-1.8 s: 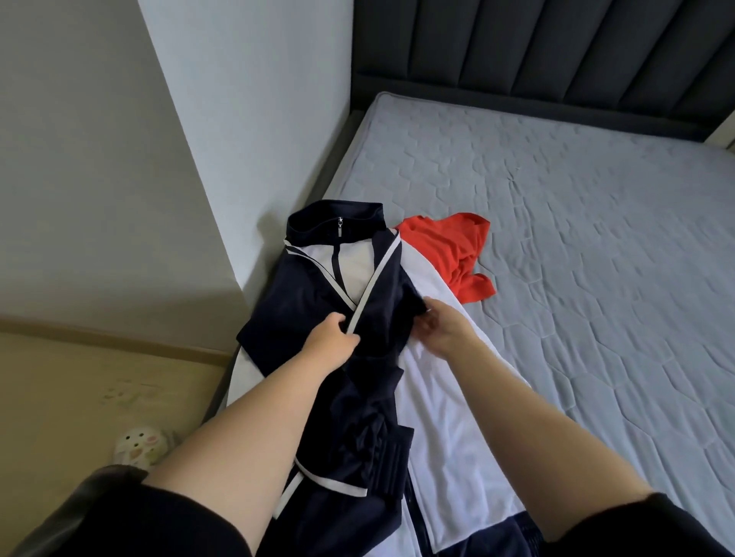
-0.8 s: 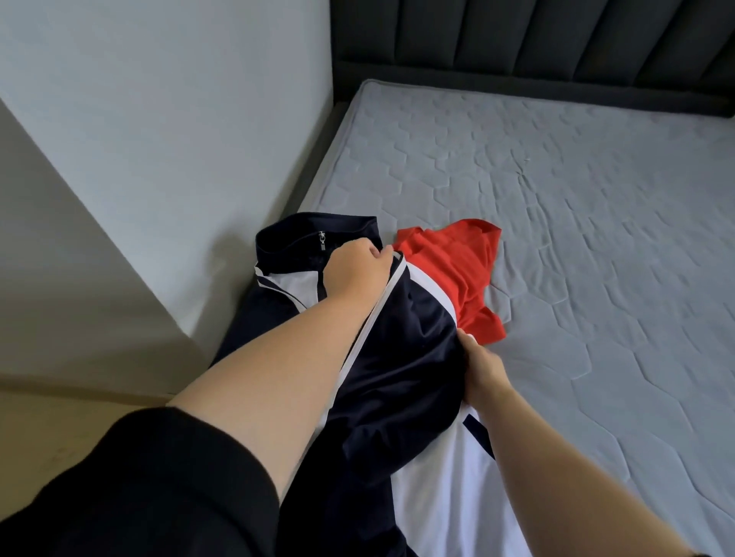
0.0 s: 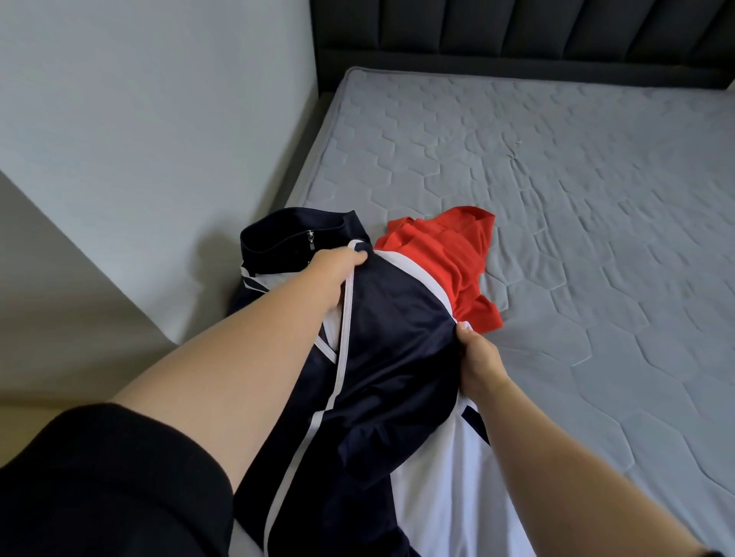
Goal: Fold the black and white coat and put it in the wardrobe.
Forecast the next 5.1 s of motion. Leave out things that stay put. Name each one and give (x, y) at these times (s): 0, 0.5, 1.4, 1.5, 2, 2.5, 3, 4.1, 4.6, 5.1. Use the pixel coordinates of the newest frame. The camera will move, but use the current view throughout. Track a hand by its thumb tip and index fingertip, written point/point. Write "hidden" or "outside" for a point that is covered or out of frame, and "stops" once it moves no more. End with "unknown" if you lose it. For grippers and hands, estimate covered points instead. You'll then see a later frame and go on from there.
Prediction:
black and white track jacket: (362, 402) (363, 424) (357, 504) (356, 511) (360, 516) (357, 537) (359, 521) (364, 498) (362, 504) (368, 515)
left hand: (364, 252)/(365, 262) (356, 323)/(359, 308) outside/(343, 554) outside outside outside outside outside/(356, 543) outside/(356, 528) outside/(282, 523)
right hand: (451, 326)/(442, 330) (473, 296)/(465, 296) (477, 522)/(402, 452) (469, 556)/(386, 497) outside outside outside outside/(445, 513) outside/(432, 554) outside

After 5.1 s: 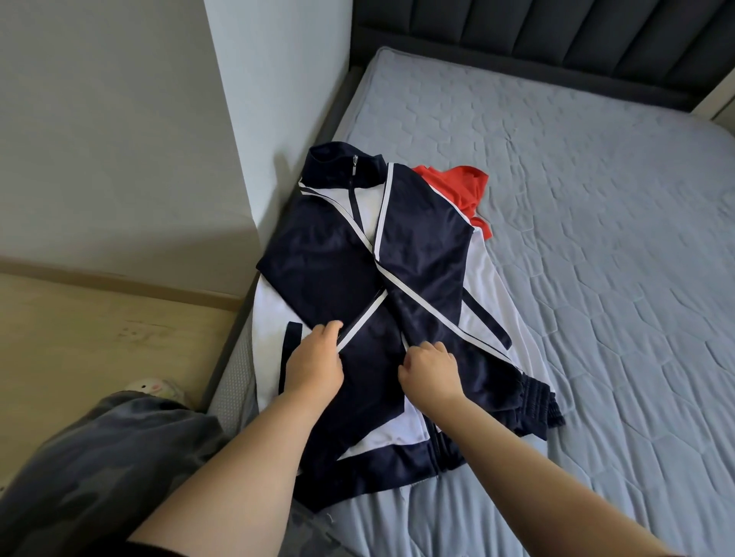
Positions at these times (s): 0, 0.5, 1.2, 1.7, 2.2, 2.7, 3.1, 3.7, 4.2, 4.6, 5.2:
black and white track jacket: (390, 319) (390, 319) (375, 305) (372, 283) (370, 276) (368, 276) (371, 268) (375, 276) (377, 269) (379, 281) (393, 333)
left hand: (333, 348)/(337, 321) (374, 364)/(376, 328) (314, 248)/(302, 215) (300, 215)/(292, 189) (323, 175)/(301, 136) (314, 207)/(323, 206) (310, 230)/(318, 230) (333, 202)/(324, 177) (306, 159)/(311, 160) (308, 185)/(333, 174) (364, 331)/(376, 317)
right hand: (404, 360)/(411, 366) (412, 356)/(420, 324) (386, 246)/(392, 230) (392, 185)/(405, 167) (382, 218)/(397, 202) (412, 192)/(407, 195) (367, 158)/(366, 143) (392, 196)/(385, 182) (394, 179)/(396, 162) (426, 179)/(414, 173) (458, 327)/(447, 303)

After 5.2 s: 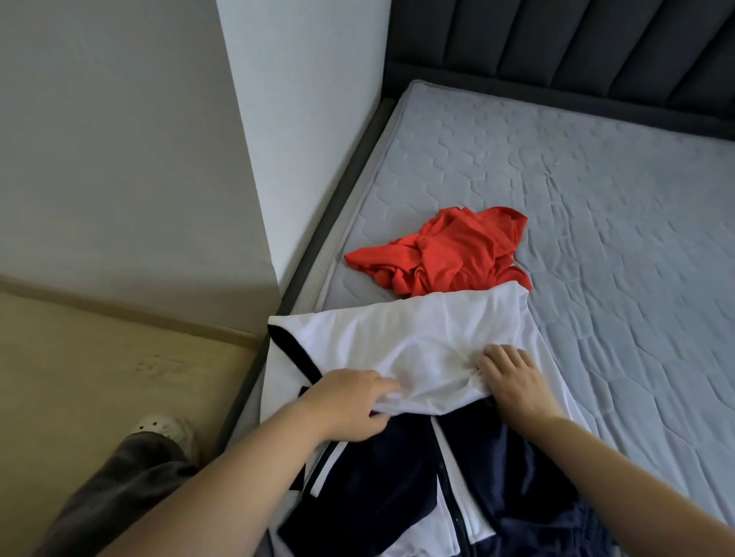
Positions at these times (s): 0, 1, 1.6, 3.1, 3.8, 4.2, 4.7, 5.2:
black and white track jacket: (419, 408) (417, 414) (417, 421) (420, 423) (413, 407) (423, 408) (422, 371) (425, 398)
left hand: (386, 407)/(400, 388) (310, 342)/(289, 324) (291, 333)/(293, 335) (365, 348)/(356, 341) (362, 345)/(352, 294) (331, 325)/(329, 314) (323, 329)/(336, 316) (347, 458)/(331, 463)
right hand: (495, 402)/(483, 373) (510, 301)/(503, 318) (508, 304)/(503, 317) (471, 359)/(485, 326) (442, 326)/(434, 282) (460, 310)/(465, 302) (520, 307)/(515, 309) (525, 429)/(510, 405)

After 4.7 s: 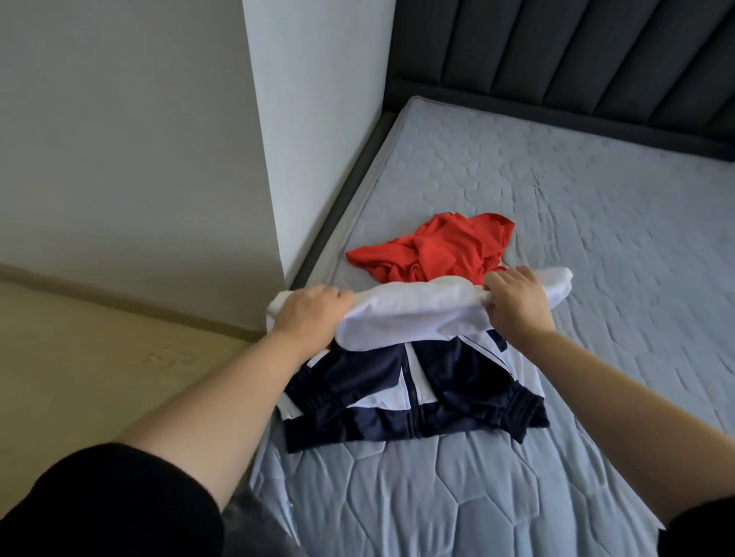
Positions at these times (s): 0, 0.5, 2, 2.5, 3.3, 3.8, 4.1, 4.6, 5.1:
black and white track jacket: (413, 350) (416, 377) (362, 384) (368, 384) (364, 383) (364, 382) (372, 390) (382, 343) (378, 380)
left hand: (327, 312)/(339, 301) (345, 427)/(332, 430) (340, 360)/(331, 327) (336, 375)/(333, 338) (329, 362)/(331, 336) (340, 370)/(335, 333) (319, 371)/(318, 323) (288, 301)/(300, 294) (295, 405)/(315, 390)
right hand: (499, 295)/(495, 297) (506, 407)/(493, 387) (363, 351)/(361, 337) (474, 333)/(475, 342) (500, 338)/(502, 340) (391, 363)/(391, 330) (403, 367)/(403, 338) (440, 319)/(438, 306) (452, 457)/(431, 424)

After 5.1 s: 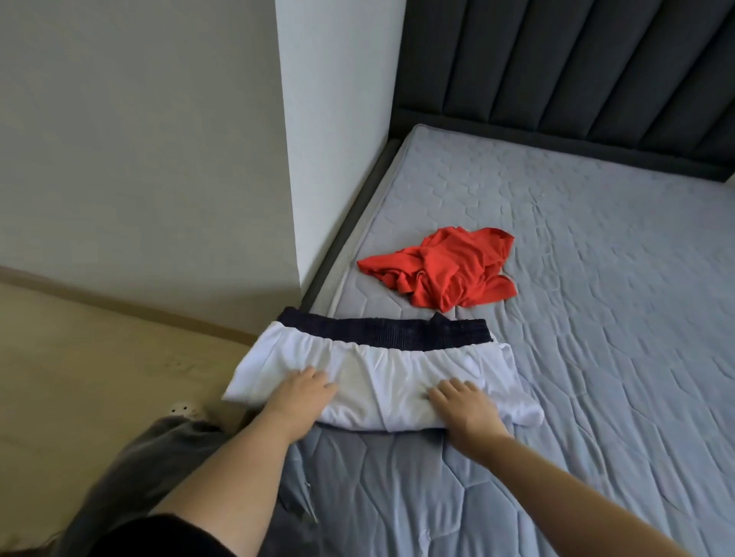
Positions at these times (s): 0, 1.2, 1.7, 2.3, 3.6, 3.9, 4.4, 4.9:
black and white track jacket: (388, 373) (379, 382) (393, 382) (353, 363) (365, 362) (370, 361) (371, 364) (376, 363)
left hand: (312, 395)/(330, 383) (312, 367)/(293, 336) (296, 349)/(276, 365) (282, 309)/(288, 320) (354, 358)/(346, 326) (363, 360)/(355, 326) (371, 370)/(362, 334) (374, 368)/(365, 331)
right hand: (457, 443)/(437, 413) (425, 364)/(438, 338) (371, 356)/(379, 340) (329, 323)/(305, 329) (390, 336)/(403, 338) (419, 326)/(422, 334) (393, 347)/(413, 337) (429, 351)/(433, 328)

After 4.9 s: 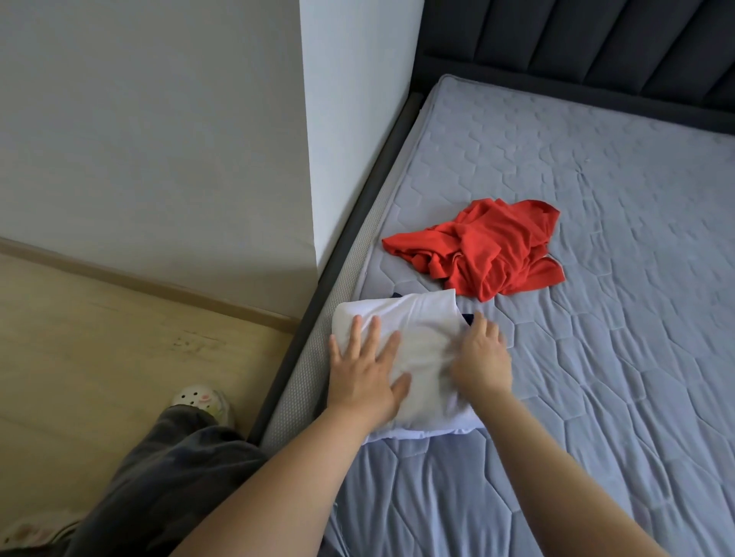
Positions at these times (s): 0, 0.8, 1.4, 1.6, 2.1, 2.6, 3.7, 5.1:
black and white track jacket: (408, 363) (409, 371) (414, 368) (414, 358) (328, 311) outside hidden hidden
left hand: (407, 370)/(395, 326) (409, 379)/(402, 330) (441, 401)/(431, 337) (434, 385)/(426, 324) (285, 297)/(251, 196) outside unknown
right hand: (470, 352)/(473, 322) (434, 346)/(469, 345) (439, 353)/(441, 356) (439, 340)/(440, 345) (303, 261)/(321, 262) outside unknown

